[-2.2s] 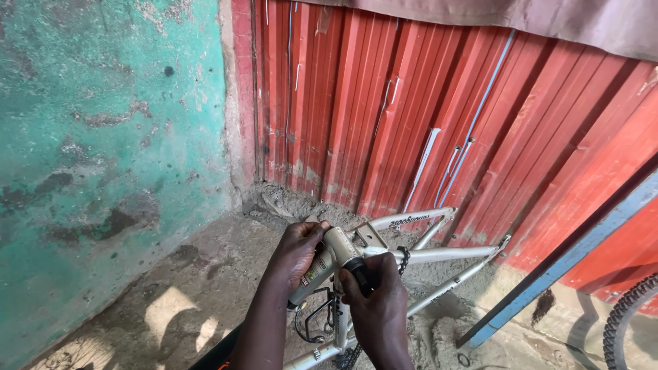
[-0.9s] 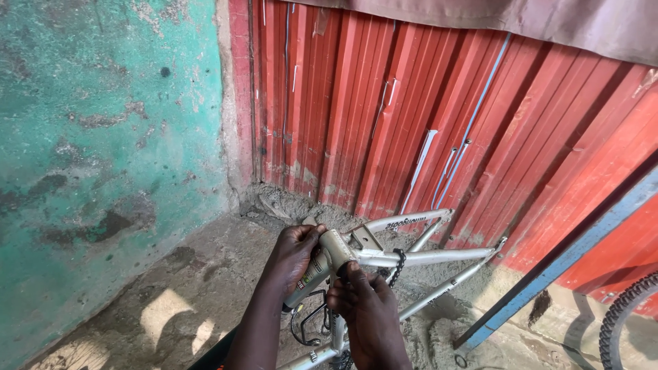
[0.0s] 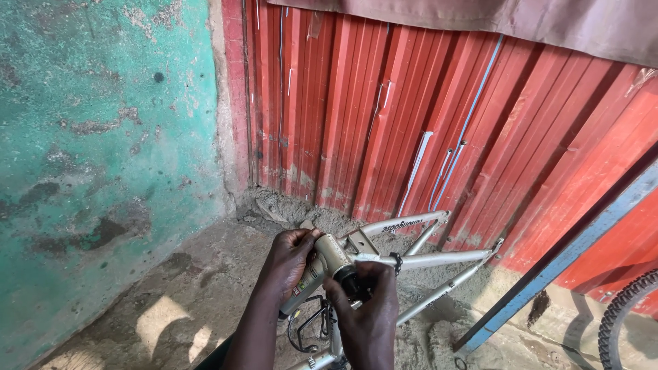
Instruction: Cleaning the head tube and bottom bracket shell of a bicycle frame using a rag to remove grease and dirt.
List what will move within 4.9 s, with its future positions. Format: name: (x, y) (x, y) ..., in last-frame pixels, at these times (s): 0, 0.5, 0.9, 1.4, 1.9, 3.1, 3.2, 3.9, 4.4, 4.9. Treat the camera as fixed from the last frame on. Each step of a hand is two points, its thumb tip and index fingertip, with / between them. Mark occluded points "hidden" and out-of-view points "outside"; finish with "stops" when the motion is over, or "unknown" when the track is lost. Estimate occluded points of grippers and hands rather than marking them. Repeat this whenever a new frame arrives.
left hand: (318, 235)/(323, 240) (317, 234)/(323, 240) (317, 234)/(323, 242) (316, 234)/(322, 240) (315, 234)/(320, 240) (318, 235)/(321, 241) (318, 235)/(321, 241) (417, 309)/(410, 311) outside outside
right hand: (331, 287)/(358, 271) (331, 288)/(351, 274) (333, 289)/(351, 273) (332, 283)/(353, 274) (330, 282)/(355, 280) (338, 283)/(353, 282) (345, 277)/(352, 285) (401, 317)/(432, 341) outside outside

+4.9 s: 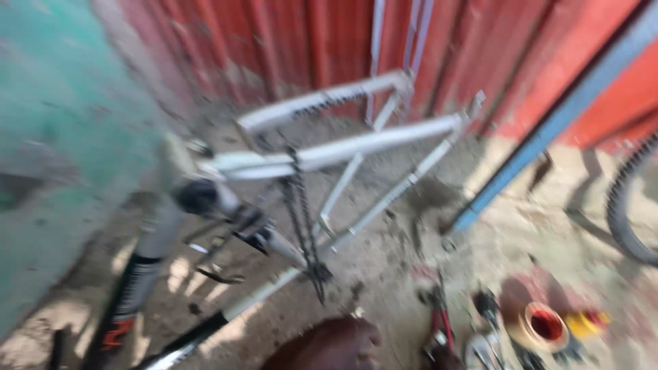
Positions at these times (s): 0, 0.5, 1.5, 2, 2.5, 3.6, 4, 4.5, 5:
black bottom bracket cup: (196, 195) (196, 195) (196, 195) (194, 210) (194, 209) (227, 204) (216, 210) (222, 207) (235, 201)
bottom bracket socket wrench: hidden hidden (237, 223) (224, 226) (221, 228) (250, 239) (224, 235) (232, 231) (246, 224)
left hand: (367, 361)/(366, 341) (215, 319)/(217, 295) (210, 222)/(183, 189) (214, 218)/(186, 185) (213, 217)/(190, 187) (215, 226)/(191, 188) (212, 225)/(196, 195) (210, 225)/(199, 194) (201, 224)/(197, 194)

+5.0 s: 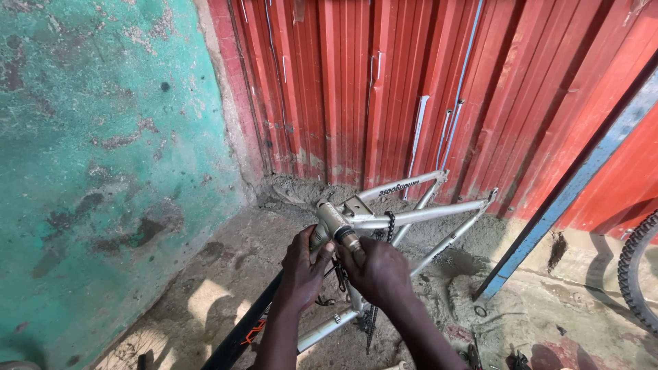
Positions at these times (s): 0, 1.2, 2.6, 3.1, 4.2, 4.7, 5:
right hand: (346, 246)/(353, 263) (348, 243)/(337, 257) (340, 248)/(346, 260) (340, 252)/(350, 257) (341, 257)/(351, 256) (346, 241)/(343, 259) (345, 240)/(342, 256)

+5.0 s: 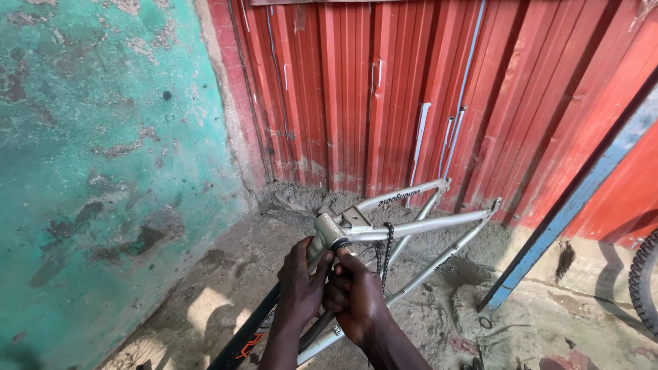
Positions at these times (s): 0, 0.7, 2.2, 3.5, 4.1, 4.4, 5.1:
right hand: (346, 255)/(342, 272) (340, 259)/(338, 273) (342, 272)/(348, 273) (340, 263)/(340, 271) (342, 255)/(335, 270) (338, 261)/(337, 275) (343, 255)/(335, 269)

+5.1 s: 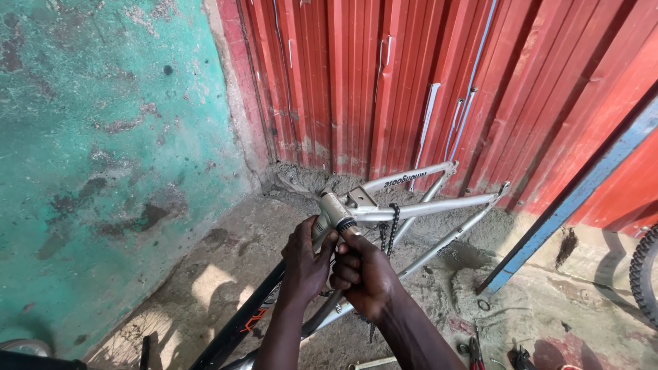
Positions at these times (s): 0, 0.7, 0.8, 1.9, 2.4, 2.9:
right hand: (351, 233)/(343, 247) (344, 242)/(346, 253) (346, 252)/(357, 252) (346, 249)/(352, 253) (345, 236)/(336, 245) (342, 247)/(355, 246)

